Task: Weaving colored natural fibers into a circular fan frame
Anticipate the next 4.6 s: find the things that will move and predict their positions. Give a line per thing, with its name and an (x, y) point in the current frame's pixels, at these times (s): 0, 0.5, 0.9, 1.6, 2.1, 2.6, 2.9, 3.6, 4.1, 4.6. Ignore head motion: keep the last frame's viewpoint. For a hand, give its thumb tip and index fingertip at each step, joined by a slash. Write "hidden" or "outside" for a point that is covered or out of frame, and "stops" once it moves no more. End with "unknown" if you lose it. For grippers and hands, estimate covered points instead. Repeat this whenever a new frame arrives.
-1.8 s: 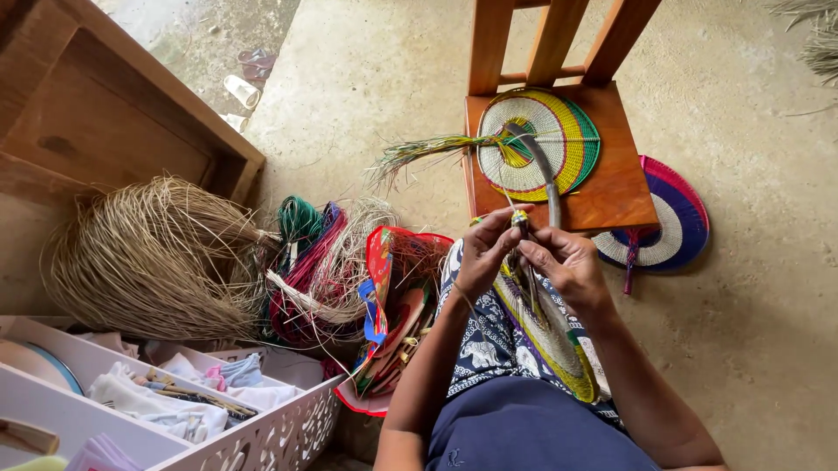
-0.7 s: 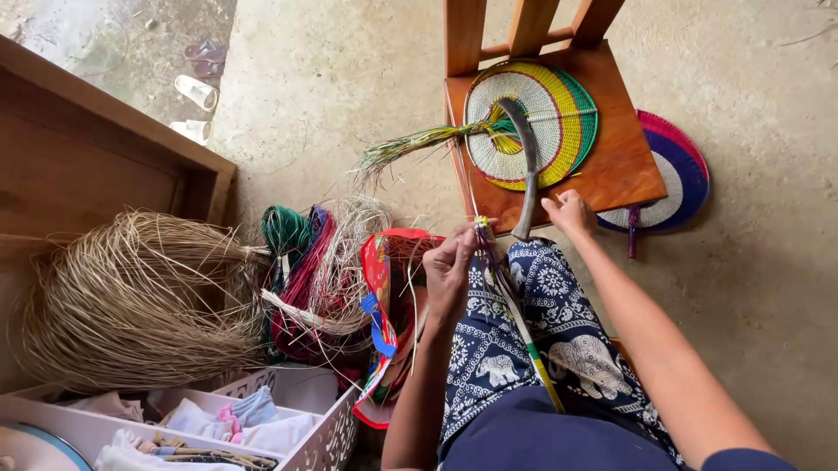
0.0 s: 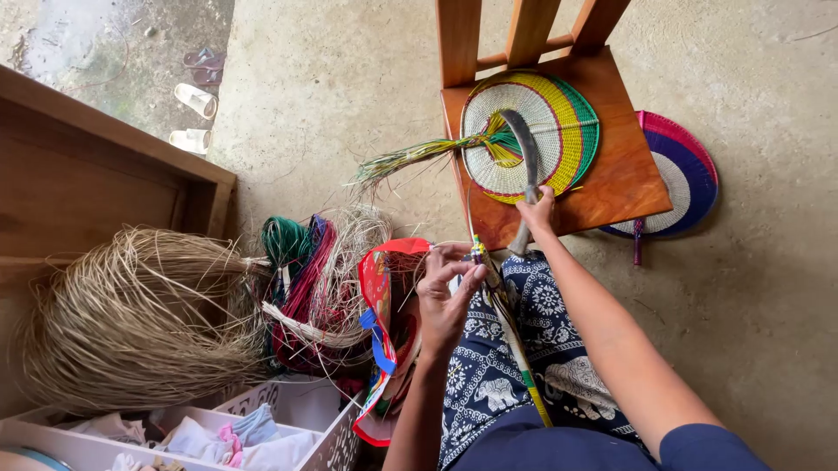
yellow-rimmed woven fan with purple strands: (513, 340) (511, 351) (527, 371) (511, 400) (490, 383) (476, 356) (481, 365) (504, 361) (503, 358) (555, 413)
curved machete knife: (532, 173) (599, 209) (670, 293) (512, 402) outside (301, 249) (553, 142) (540, 190) (531, 180) (536, 194)
left hand: (486, 268)/(485, 272) (470, 277)/(471, 282) (506, 272)/(515, 275) (515, 274)/(523, 275) (511, 256)/(517, 258) (453, 293)/(448, 287) (487, 287)/(432, 256) (503, 247)/(503, 237) (469, 239)/(468, 216) (463, 286)/(464, 274)
right hand: (520, 199)/(537, 185) (580, 211)/(572, 214) (618, 258)/(596, 265) (546, 300)/(539, 335) (436, 375)/(443, 369) (366, 204)/(380, 209) (571, 118)/(575, 128) (553, 176)/(550, 177) (558, 213)/(554, 212) (532, 250)/(526, 246)

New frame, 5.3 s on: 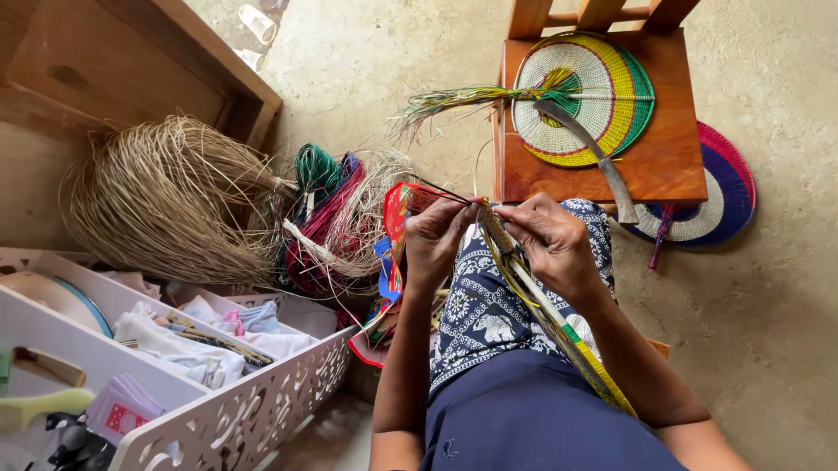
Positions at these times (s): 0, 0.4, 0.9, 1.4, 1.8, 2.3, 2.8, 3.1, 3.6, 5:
yellow-rimmed woven fan with purple strands: (550, 311) (534, 323) (527, 323) (526, 318) (533, 317) (532, 319) (532, 321) (537, 322) stops
left hand: (476, 211)/(480, 203) (454, 229)/(459, 221) (452, 231)/(453, 226) (432, 222)/(431, 223) (477, 255)/(468, 246) (450, 226)/(445, 226) (460, 226)/(455, 226) (470, 228)/(459, 227) stops
right hand: (502, 223)/(490, 210) (481, 238)/(467, 228) (470, 235)/(456, 230) (465, 231)/(460, 224) (468, 230)/(464, 222) (471, 229)/(464, 227) (468, 239)/(470, 236) (469, 240)/(475, 230) (484, 244)/(490, 255) (487, 233)/(478, 234)

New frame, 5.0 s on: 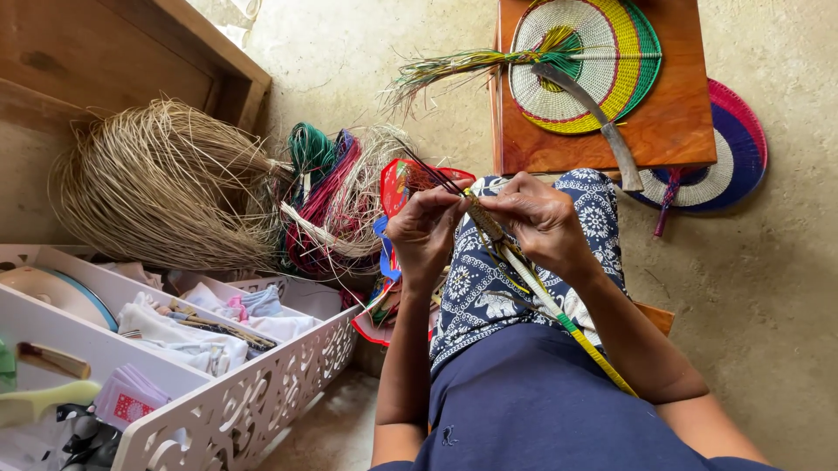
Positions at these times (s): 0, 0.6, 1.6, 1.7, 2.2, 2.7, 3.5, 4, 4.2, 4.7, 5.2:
left hand: (474, 203)/(464, 203) (464, 205)/(466, 213) (461, 197)/(453, 202) (463, 196)/(455, 201) (477, 196)/(467, 204) (473, 196)/(463, 200) (468, 203)/(457, 202) (466, 207)/(452, 210) (468, 207)/(452, 211) (444, 212)/(454, 217) (480, 215)/(466, 219)
right hand: (489, 208)/(478, 209) (473, 202)/(470, 198) (471, 206)/(472, 206) (468, 217)/(473, 207) (476, 202)/(479, 203) (497, 229)/(499, 235) (492, 213)/(478, 205) (490, 212)/(478, 210) (483, 212)/(473, 209) (472, 210)/(472, 208) (468, 214)/(470, 210)

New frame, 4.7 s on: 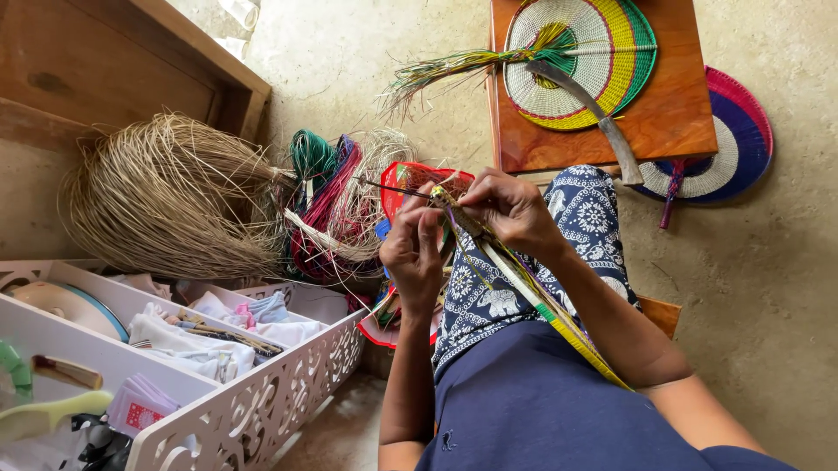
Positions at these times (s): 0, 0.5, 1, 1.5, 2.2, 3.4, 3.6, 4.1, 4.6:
yellow-rimmed woven fan with purple strands: (534, 293) (536, 296) (537, 297) (538, 296) (538, 293) (549, 287) (555, 287) (557, 281) (565, 283)
left hand: (432, 214)/(443, 218) (468, 215)/(455, 219) (449, 205)/(441, 212) (455, 200)/(450, 206) (467, 201)/(458, 207) (508, 198)/(486, 173) (507, 195)/(498, 175) (504, 181)/(510, 170) (513, 185)/(513, 177)
right hand: (462, 210)/(463, 209) (459, 215)/(460, 210) (459, 213)/(462, 214) (457, 221)/(465, 212) (469, 216)/(473, 219) (514, 215)/(513, 228) (546, 199)/(533, 184) (529, 202)/(519, 184) (531, 192)/(529, 187)

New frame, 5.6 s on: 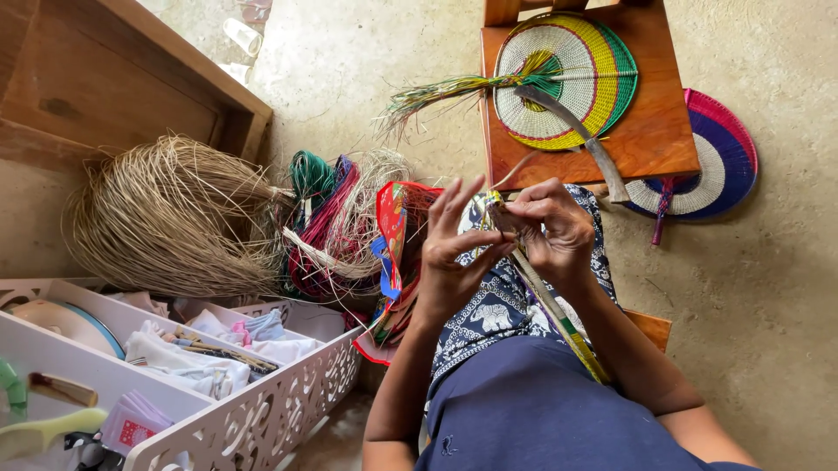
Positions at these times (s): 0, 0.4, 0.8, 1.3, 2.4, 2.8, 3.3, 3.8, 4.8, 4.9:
left hand: (514, 246)/(512, 240) (487, 217)/(477, 220) (461, 197)/(455, 207) (453, 200)/(448, 206) (458, 205)/(452, 212) (471, 205)/(465, 211) (486, 213)/(479, 216) (498, 226)/(493, 227) (500, 217)/(503, 208) (500, 219)/(503, 210)
right hand: (506, 210)/(504, 209) (499, 216)/(499, 211) (498, 217)/(494, 217) (496, 218)/(493, 218) (492, 221)/(490, 219) (490, 221)/(489, 218) (480, 242)/(497, 223) (498, 235)/(509, 248) (531, 232)/(513, 213) (523, 232)/(509, 218)

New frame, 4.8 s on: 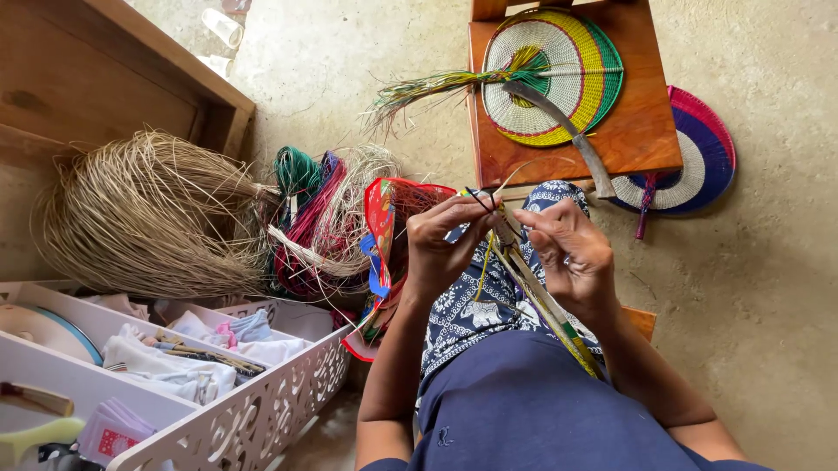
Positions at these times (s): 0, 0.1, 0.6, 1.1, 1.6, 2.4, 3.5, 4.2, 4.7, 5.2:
yellow-rimmed woven fan with purple strands: (545, 304) (545, 305) (550, 309) (547, 305) (546, 308) (542, 319) (540, 315) (540, 313) (542, 314) (552, 322)
left hand: (497, 215)/(501, 206) (498, 217)/(501, 208) (497, 215)/(499, 210) (491, 212)/(491, 207) (485, 218)/(480, 214) (504, 283)/(494, 278) (461, 221)/(453, 226) (478, 220)/(472, 226) (481, 215)/(473, 219) (482, 214)/(483, 199)
right hand: (531, 230)/(511, 211) (521, 230)/(507, 216) (511, 227)/(505, 222) (508, 227)/(500, 222) (497, 229)/(499, 227) (479, 232)/(481, 229) (470, 243)/(484, 233) (473, 234)/(489, 239) (500, 254)/(508, 267) (519, 263)/(508, 255)

